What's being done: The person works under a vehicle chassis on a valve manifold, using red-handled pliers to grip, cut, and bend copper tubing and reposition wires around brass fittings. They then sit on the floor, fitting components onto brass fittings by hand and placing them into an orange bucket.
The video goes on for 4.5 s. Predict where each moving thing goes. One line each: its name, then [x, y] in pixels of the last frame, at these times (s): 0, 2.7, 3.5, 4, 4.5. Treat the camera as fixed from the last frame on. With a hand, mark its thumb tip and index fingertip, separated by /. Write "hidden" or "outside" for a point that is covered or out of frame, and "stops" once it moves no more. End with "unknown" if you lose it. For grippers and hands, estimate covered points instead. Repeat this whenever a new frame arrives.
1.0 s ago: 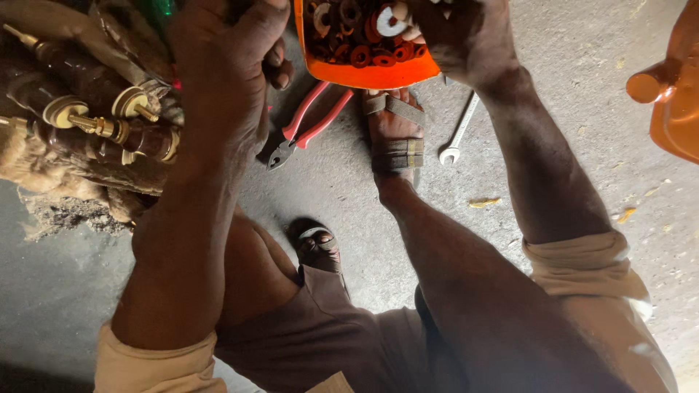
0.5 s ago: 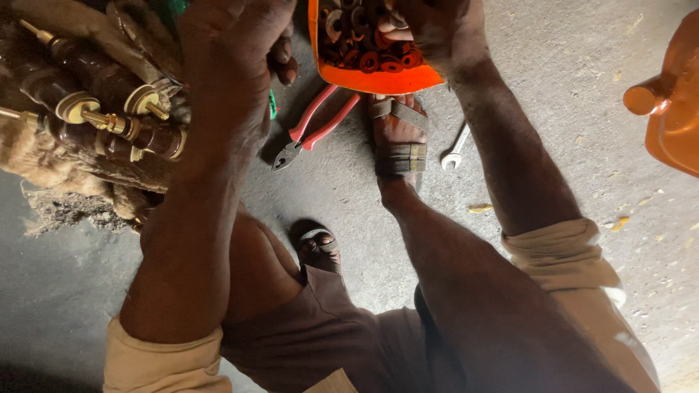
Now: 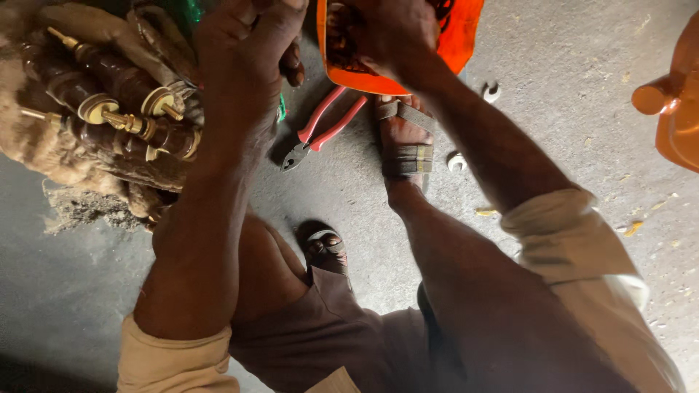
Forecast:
stack of metal washers: hidden [272, 60] [268, 60] [266, 59] [251, 69]
left hand: outside/[300, 18] [234, 4]/[263, 51] unknown

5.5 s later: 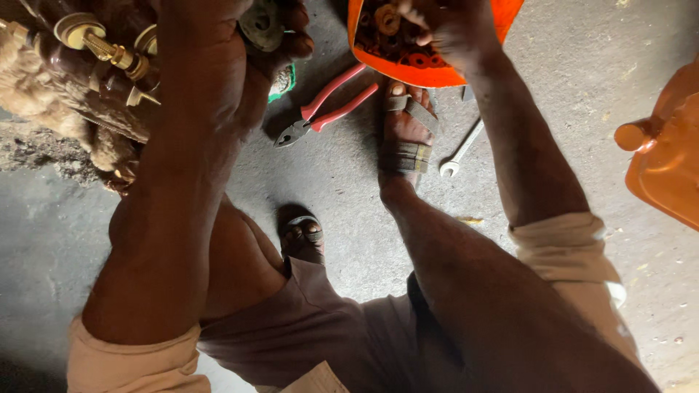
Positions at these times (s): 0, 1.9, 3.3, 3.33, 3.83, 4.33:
stack of metal washers: [262, 24] [277, 32] [275, 31] [282, 33] [347, 70] [287, 22]
flat metal washer: hidden hidden hidden hidden [467, 28] [294, 7]
left hand: outside outside outside outside [371, 12]/[377, 31] outside

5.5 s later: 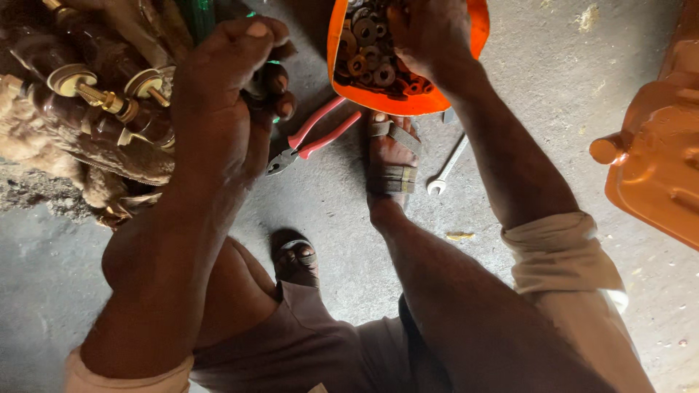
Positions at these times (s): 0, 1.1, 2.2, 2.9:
stack of metal washers: [257, 90] hidden [330, 101] [279, 72]
handful of brass nuts: hidden [425, 94] [417, 104] [506, 83]
left hand: [257, 32]/[274, 36] [367, 74]/[357, 83] [377, 106]/[350, 92] [273, 25]/[288, 38]
right hand: [388, 5]/outside [505, 53]/[416, 40] [434, 94]/[407, 43] [510, 40]/[497, 53]

